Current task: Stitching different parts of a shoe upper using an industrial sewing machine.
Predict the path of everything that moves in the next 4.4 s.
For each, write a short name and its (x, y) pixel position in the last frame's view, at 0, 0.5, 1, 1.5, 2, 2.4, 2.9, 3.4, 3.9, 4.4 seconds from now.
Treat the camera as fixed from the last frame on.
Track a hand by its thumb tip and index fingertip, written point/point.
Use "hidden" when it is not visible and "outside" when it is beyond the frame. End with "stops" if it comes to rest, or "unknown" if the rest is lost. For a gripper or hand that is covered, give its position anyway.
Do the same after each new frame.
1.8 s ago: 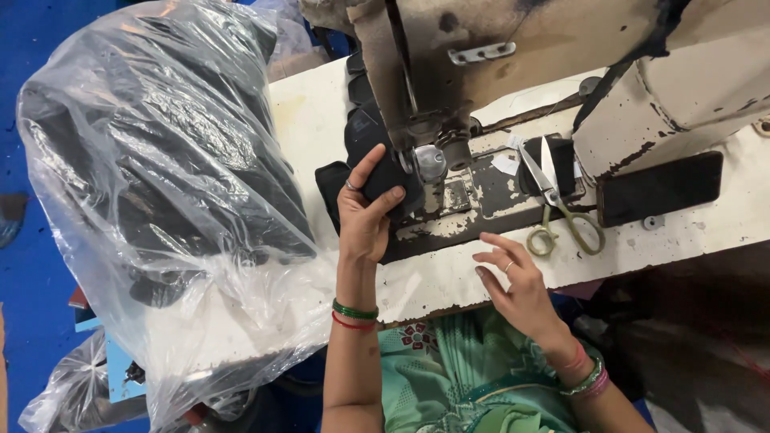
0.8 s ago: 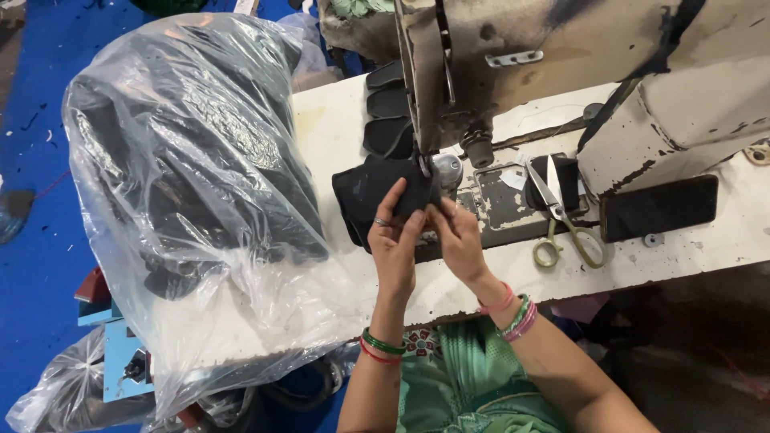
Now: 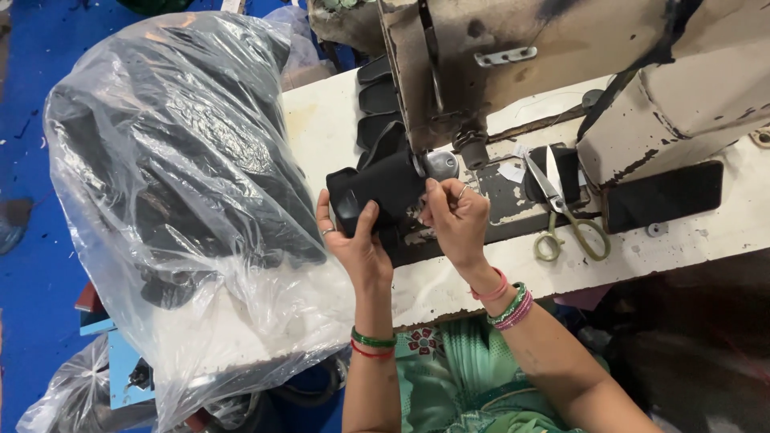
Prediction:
black padded shoe tongue: (375, 195) (397, 206) (403, 203) (389, 186) (381, 164) (377, 178) stops
black padded shoe tongue: hidden hidden hidden hidden hidden hidden hidden (228, 315) (469, 237) (487, 248)
black padded shoe tongue: hidden hidden hidden hidden hidden hidden hidden hidden (303, 351) (331, 328)
left hand: (370, 204)/(328, 189) (399, 234)/(394, 219) (418, 229)/(405, 214) (407, 207)/(391, 193) (401, 187)/(380, 163) (352, 226)/(372, 240) (306, 257)/(302, 254) (225, 319)/(215, 316) (454, 325)/(473, 311) (335, 332)/(303, 318)
right hand: (431, 181)/(426, 201) (432, 202)/(428, 199) (440, 194)/(452, 176) (548, 161)/(547, 156) (705, 136)/(750, 113) unknown

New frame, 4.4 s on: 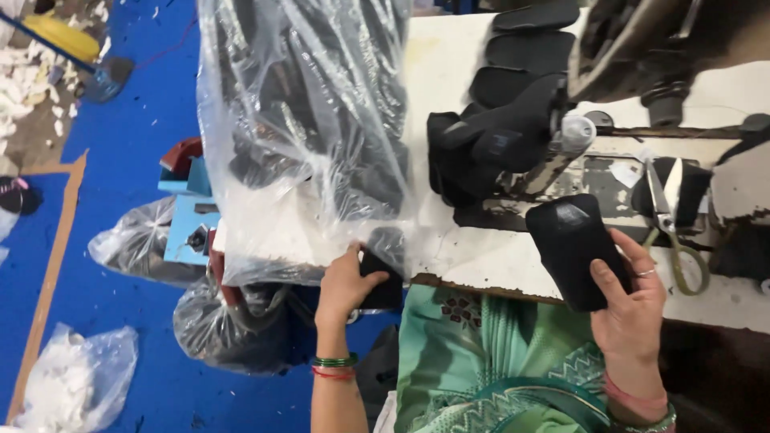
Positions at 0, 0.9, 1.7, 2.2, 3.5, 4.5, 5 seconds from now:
black padded shoe tongue: (577, 250) (547, 290) (558, 257) (559, 249) (518, 155) (517, 148) (519, 146)
black padded shoe tongue: (383, 269) (314, 224) stops
left hand: (381, 275)/(353, 251) (544, 282)/(539, 257) (551, 226)/(549, 210) (551, 220)/(552, 209) (522, 104)/(520, 94) (527, 172)/(524, 137) (526, 175)/(527, 126)
right hand: (596, 264)/(615, 234) (557, 303)/(584, 282) (600, 301)/(611, 297) (604, 282)/(611, 277) (540, 194)/(566, 191) outside (627, 256)/(636, 244)

